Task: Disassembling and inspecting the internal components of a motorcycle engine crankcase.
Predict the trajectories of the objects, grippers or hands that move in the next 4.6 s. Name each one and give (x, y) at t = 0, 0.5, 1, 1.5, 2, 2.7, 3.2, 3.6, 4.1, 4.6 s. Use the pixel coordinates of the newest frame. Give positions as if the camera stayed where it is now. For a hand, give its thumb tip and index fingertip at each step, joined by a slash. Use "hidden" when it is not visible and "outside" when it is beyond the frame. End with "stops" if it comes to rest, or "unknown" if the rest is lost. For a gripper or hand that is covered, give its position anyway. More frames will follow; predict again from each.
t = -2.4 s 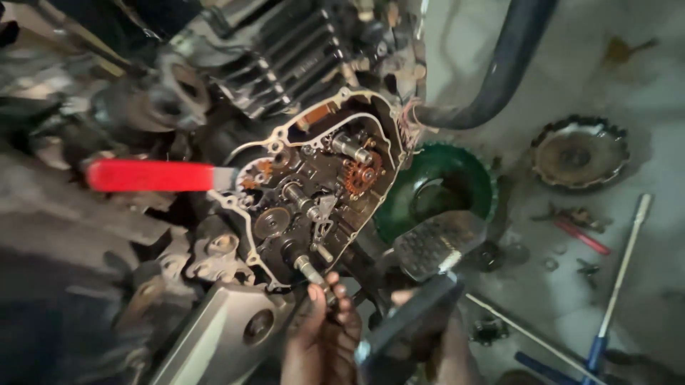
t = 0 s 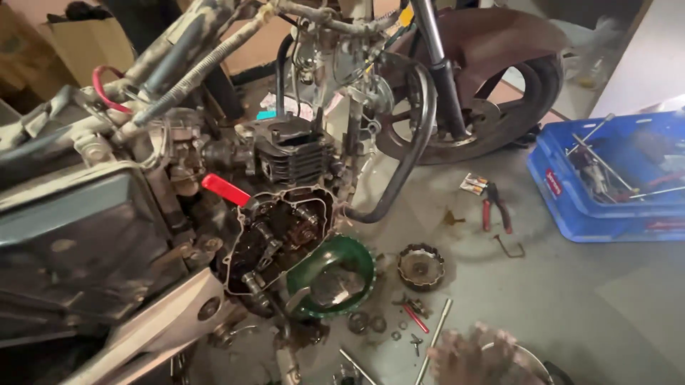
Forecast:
metal Allen key: hidden hidden hidden hidden hidden (403, 368) (291, 296) (280, 225) stops
right hand: (494, 341)/(449, 322) (531, 324)/(479, 301) (552, 346)/(466, 311) (467, 328)/(451, 303) outside (402, 365)/(412, 364) (307, 312)/(308, 298) (292, 235)/(296, 231) (286, 228)/(288, 224) (285, 226)/(286, 221)

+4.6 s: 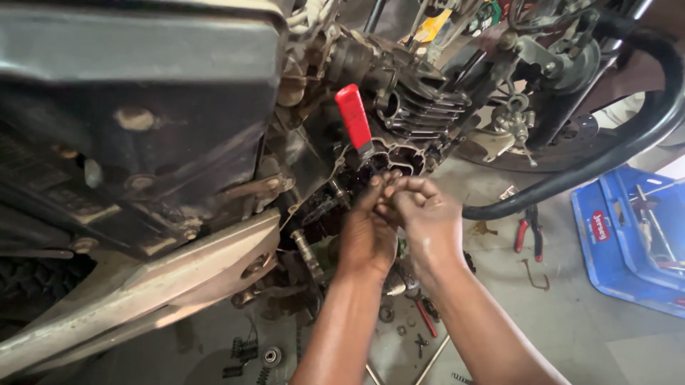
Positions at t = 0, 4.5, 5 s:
red-handled combination pliers: (530, 229) (503, 148) hidden
left hand: (377, 180)/(384, 178) (377, 172)/(379, 167) (378, 171)/(380, 164)
right hand: (392, 191)/(394, 185) (441, 134)/(447, 108) unknown

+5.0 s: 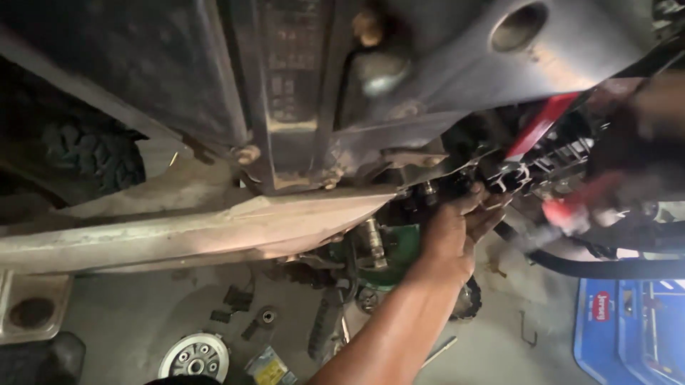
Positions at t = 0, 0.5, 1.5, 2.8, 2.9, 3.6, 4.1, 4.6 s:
red-handled combination pliers: hidden hidden (504, 276) (502, 291) (502, 288) (505, 272) stops
left hand: (477, 192)/(479, 187) (475, 194)/(477, 194) (479, 193)/(486, 199) (525, 199)/(511, 214) (524, 197)/(507, 215) (539, 251)/(521, 252) (542, 249)/(529, 250) (532, 246)/(520, 246)

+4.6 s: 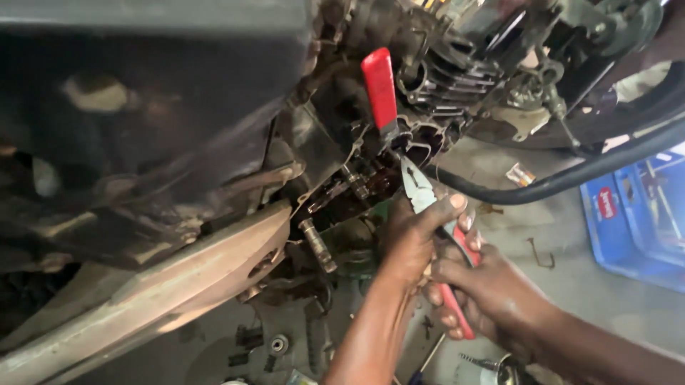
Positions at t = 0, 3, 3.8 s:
left hand: (457, 201)/(451, 203) (420, 154)/(438, 158) (395, 150)/(412, 147)

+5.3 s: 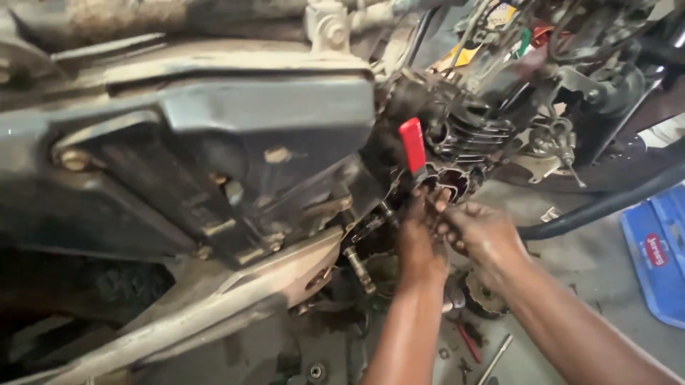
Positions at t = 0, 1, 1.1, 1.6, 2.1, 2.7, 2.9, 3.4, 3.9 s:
metal Allen key: (432, 204) (441, 199) (439, 198) (443, 195) (443, 199) (439, 195) (440, 189) (440, 199) (436, 200)
right hand: (441, 209)/(443, 221) (453, 199)/(449, 223) (449, 202)/(444, 223) (450, 204)/(446, 219) (448, 207)/(445, 221) (451, 199)/(454, 215) (446, 214)/(453, 209) (442, 215)/(448, 206) (446, 206)/(451, 219)

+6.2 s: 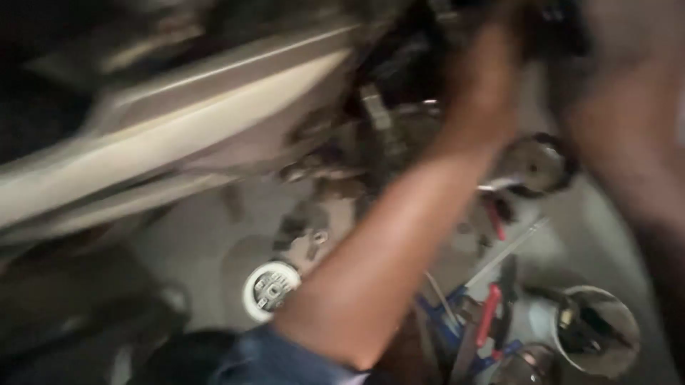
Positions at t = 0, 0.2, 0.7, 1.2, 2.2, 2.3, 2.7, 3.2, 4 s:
metal Allen key: hidden (551, 6) (584, 13) (556, 15) (540, 21) (554, 27) (557, 26) (545, 23) (559, 9)
left hand: (506, 24)/(529, 16) outside (504, 17)/(528, 19) (503, 18)/(520, 18) (508, 10)/(518, 20) (512, 9)/(526, 17) (518, 11)/(527, 19) (509, 21)/(521, 17) (529, 15)/(533, 29)

